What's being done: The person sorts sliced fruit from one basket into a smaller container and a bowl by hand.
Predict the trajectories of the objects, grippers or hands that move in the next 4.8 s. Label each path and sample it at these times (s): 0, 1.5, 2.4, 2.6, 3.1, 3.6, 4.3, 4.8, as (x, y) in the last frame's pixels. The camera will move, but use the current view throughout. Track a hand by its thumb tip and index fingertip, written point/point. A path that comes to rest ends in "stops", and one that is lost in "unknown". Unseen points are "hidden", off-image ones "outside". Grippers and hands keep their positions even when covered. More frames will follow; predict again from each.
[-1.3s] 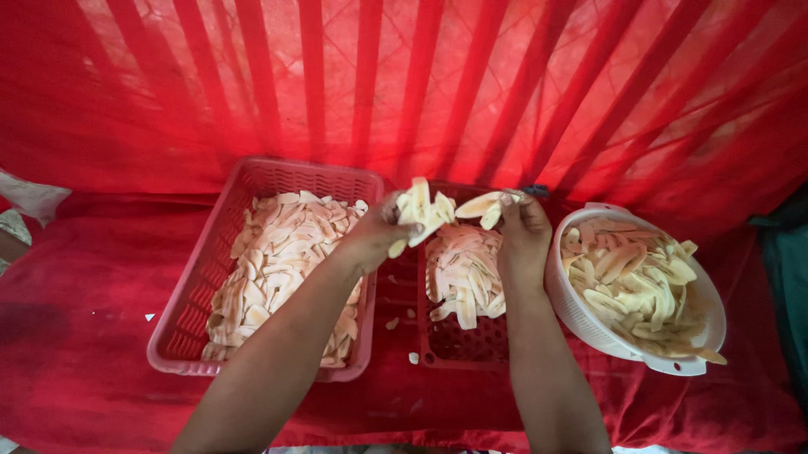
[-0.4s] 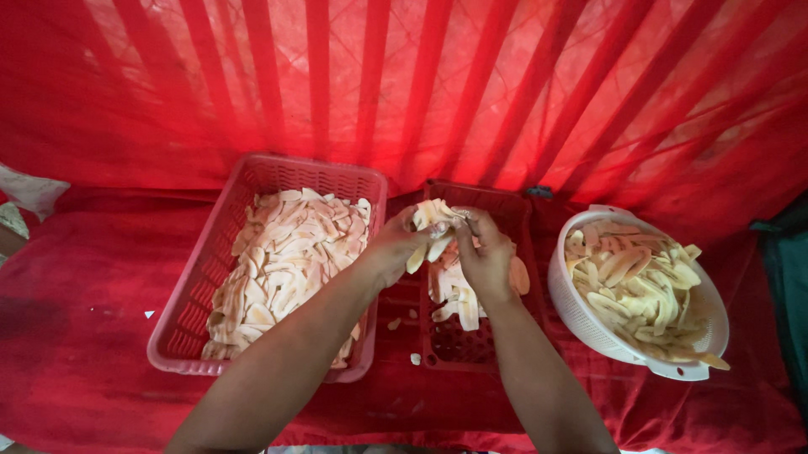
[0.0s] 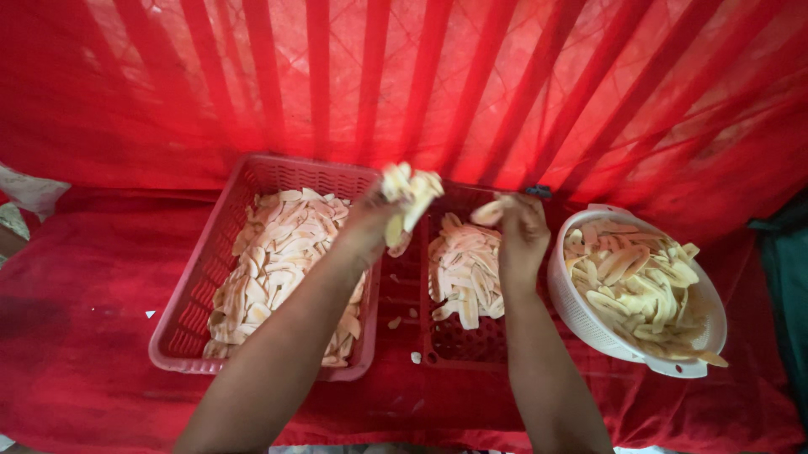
large bunch of banana slices: (409, 194) (402, 195) (418, 227) (417, 226) (423, 228) (423, 227) (423, 219) (419, 218)
left hand: (404, 204)/(401, 180) (396, 210)/(399, 174) (424, 233)/(430, 211) (424, 231)/(429, 213) (422, 236)/(427, 209) (421, 242)/(427, 212) (422, 235)/(425, 201) (421, 237)/(427, 200)
right hand: (507, 205)/(500, 199) (481, 198)/(473, 183) (442, 234)/(435, 220) (438, 232)/(435, 218) (477, 209)/(478, 198) (453, 223)/(449, 208) (460, 221)/(456, 203) (442, 239)/(440, 218)

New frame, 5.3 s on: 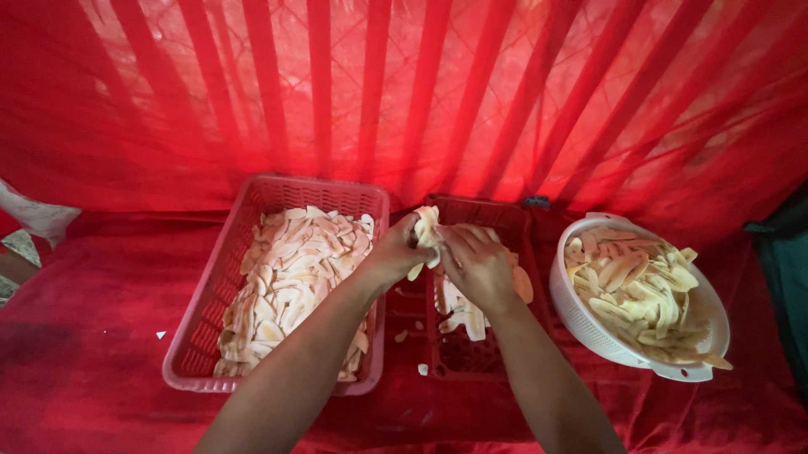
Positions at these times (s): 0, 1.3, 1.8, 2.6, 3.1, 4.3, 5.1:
large bunch of banana slices: (427, 233) (434, 235) (419, 224) (434, 234) (422, 229) (421, 228) (416, 218)
left hand: (435, 255)/(438, 223) (428, 249)/(439, 224) (429, 228)/(431, 212) (435, 249)/(435, 220) (424, 238)/(430, 211) (429, 227)/(432, 211) (411, 219)/(419, 197)
right hand: (440, 247)/(438, 227) (455, 239)/(459, 231) (476, 230)/(481, 224) (478, 226)/(477, 211) (504, 208)/(502, 204) (466, 232)/(466, 223) (444, 243)/(438, 235)

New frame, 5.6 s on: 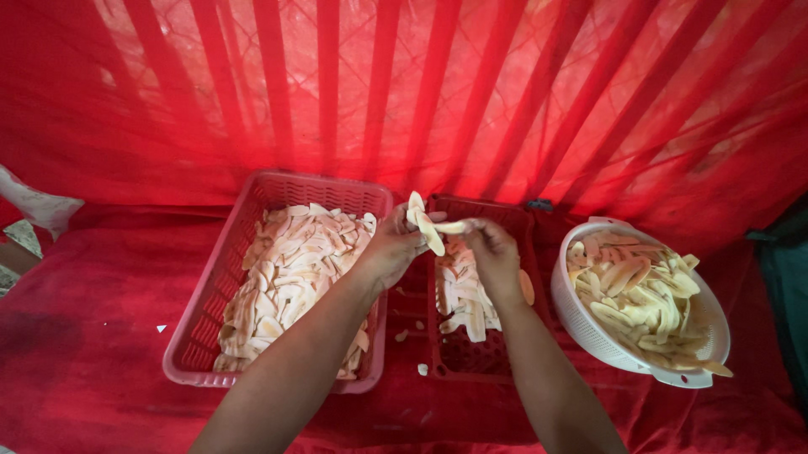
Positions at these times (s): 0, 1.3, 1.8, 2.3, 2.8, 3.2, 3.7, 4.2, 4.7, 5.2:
large bunch of banana slices: (423, 223) (431, 244) (433, 248) (429, 242) (420, 240) (417, 244) (440, 252) hidden hidden hidden
left hand: (426, 232)/(424, 204) (432, 240)/(433, 228) (436, 246)/(438, 233) (434, 236)/(434, 223) (423, 227)/(429, 218) (415, 223)/(426, 222) (445, 239)/(460, 219) (340, 250)/(340, 240) (302, 309)/(351, 295) (319, 302)/(332, 294)
right hand: (468, 228)/(462, 224) (456, 241)/(453, 233) (492, 218)/(491, 211) (447, 251)/(447, 227) (452, 249)/(450, 231) (489, 224)/(485, 216) (446, 256)/(443, 243) (490, 224)/(489, 222) (480, 227)/(479, 224) (479, 229)/(478, 224)

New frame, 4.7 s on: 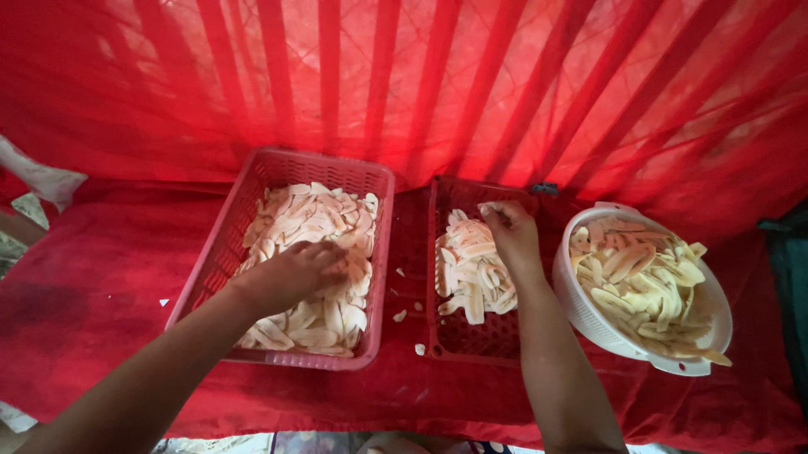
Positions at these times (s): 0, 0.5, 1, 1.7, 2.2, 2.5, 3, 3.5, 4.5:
small stack of banana slices: hidden hidden (419, 228) (446, 229) (438, 231) (439, 231) (443, 218) (452, 225) hidden
left hand: (303, 286)/(352, 274) (320, 280)/(333, 273) (416, 229)/(415, 230) (446, 233)/(452, 225) (432, 239)/(443, 233) (433, 238)/(446, 236) (433, 222)/(440, 212) (444, 238)/(458, 211) (412, 210)/(432, 199)
right hand: (485, 209)/(483, 206) (483, 211)/(482, 206) (452, 230)/(446, 215) (456, 237)/(451, 212) (448, 242)/(444, 221) (454, 238)/(451, 217) (466, 224)/(460, 224) (472, 225)/(468, 212) (492, 207)/(490, 205)

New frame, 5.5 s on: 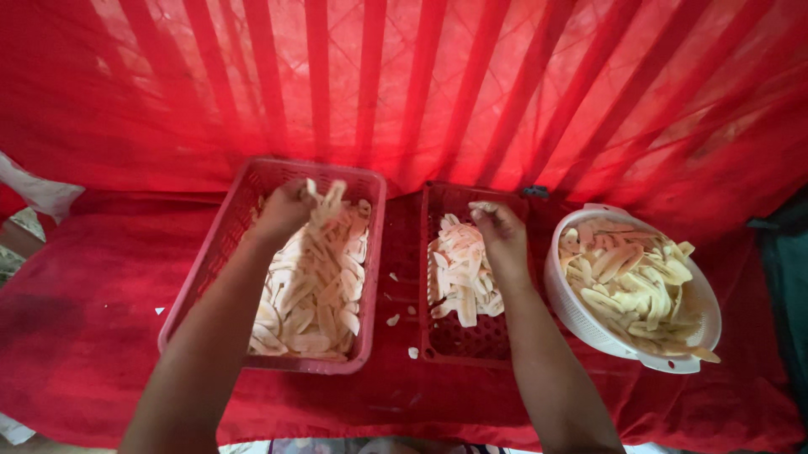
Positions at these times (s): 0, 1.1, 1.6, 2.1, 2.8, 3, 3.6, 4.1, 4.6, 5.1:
bunch of long banana slices: (324, 202) (426, 218) (436, 225) (448, 220) (439, 227) (440, 229) (433, 231) (437, 234) (424, 232) (438, 247)
left hand: (314, 197)/(320, 193) (426, 218)/(427, 196) (435, 226)/(432, 204) (441, 234)/(448, 208) (437, 227)/(438, 204) (438, 228)/(439, 205) (434, 222)/(440, 202) (441, 231)/(441, 204) (419, 219)/(425, 202) (439, 246)/(441, 196)
right hand: (476, 213)/(474, 206) (469, 221)/(465, 208) (455, 227)/(457, 213) (451, 231)/(463, 206) (484, 219)/(484, 200) (495, 209)/(489, 196) (504, 201)/(496, 194) (475, 217)/(474, 207) (461, 228)/(461, 214) (479, 213)/(473, 206)

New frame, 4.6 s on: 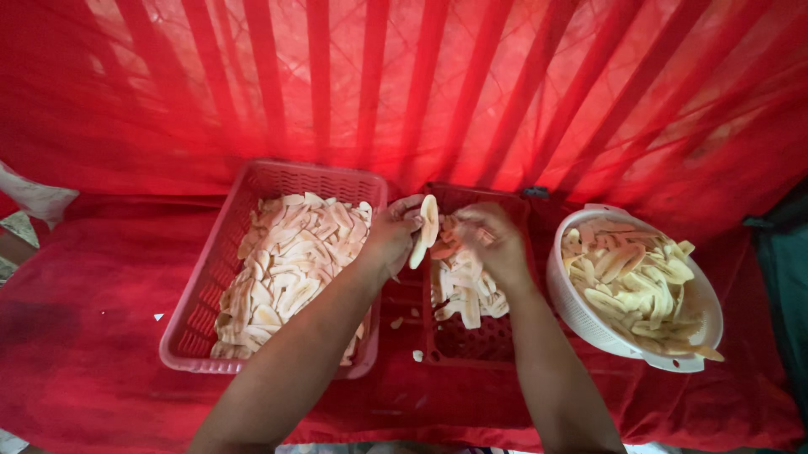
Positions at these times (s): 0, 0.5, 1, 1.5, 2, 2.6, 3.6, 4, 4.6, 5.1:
bunch of long banana slices: (425, 228) (440, 244) (436, 238) hidden hidden hidden hidden hidden hidden hidden
small bunch of banana slices: hidden hidden hidden hidden hidden hidden hidden (347, 207) (436, 214) (433, 221)
left hand: (420, 216)/(426, 198) (441, 243)/(443, 193) (435, 235)/(429, 188) (363, 206)/(369, 190) (332, 216)/(341, 208) (398, 207)/(407, 194) (361, 207)/(348, 203) (353, 199)/(351, 188) (432, 204)/(430, 175) (428, 212)/(427, 183)
right hand: (464, 225)/(464, 211) (481, 210)/(475, 202) (464, 221)/(462, 212) (490, 206)/(484, 209) (486, 206)/(485, 193) (446, 228)/(449, 202) (476, 213)/(473, 202) (466, 216)/(464, 205) (451, 230)/(449, 215) (466, 219)/(472, 206)

